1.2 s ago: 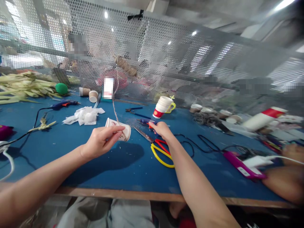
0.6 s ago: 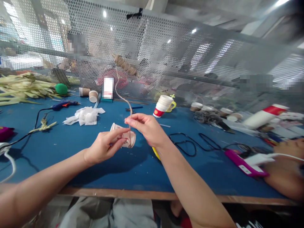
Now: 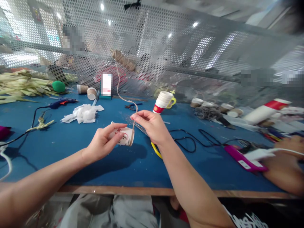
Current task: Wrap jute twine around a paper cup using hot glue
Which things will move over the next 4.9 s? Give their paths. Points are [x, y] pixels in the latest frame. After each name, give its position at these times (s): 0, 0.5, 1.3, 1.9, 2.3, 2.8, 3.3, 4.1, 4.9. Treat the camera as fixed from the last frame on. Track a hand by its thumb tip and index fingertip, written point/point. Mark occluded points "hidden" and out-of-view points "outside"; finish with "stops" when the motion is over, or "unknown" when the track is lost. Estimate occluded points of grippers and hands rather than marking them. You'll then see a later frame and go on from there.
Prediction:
white printed paper cup: [122, 135] [122, 134] [121, 133] [116, 127] [116, 127] [118, 124] [116, 128] [121, 133] [127, 146]
jute twine strand: [133, 103] [130, 105] [122, 103] [116, 104] [115, 105] [117, 103] stops
left hand: [122, 133]/[125, 127] [120, 135]/[125, 128] [118, 135]/[126, 128] [115, 122]/[118, 118] [116, 127]/[119, 119] [118, 130]/[118, 113] [118, 125]/[121, 118] [120, 128]/[123, 126] [126, 138]/[131, 139]
right hand: [132, 116]/[132, 118] [130, 118]/[130, 121] [127, 122]/[128, 124] [130, 117]/[130, 124] [125, 129]/[127, 129] [129, 126]/[131, 127] [129, 123]/[131, 125] [134, 112]/[130, 116] [121, 112]/[116, 111]

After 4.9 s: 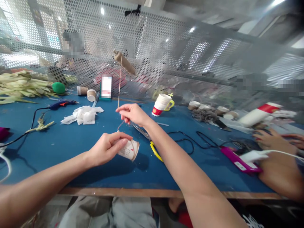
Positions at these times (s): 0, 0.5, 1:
white printed paper cup: [127, 148] [126, 146] [122, 137]
spool of jute twine: [125, 63] [127, 60] [117, 59]
left hand: [126, 140]/[131, 141] [126, 136]/[130, 138] [120, 131]/[124, 131]
right hand: [121, 114]/[116, 113] [127, 129]/[126, 132] unknown

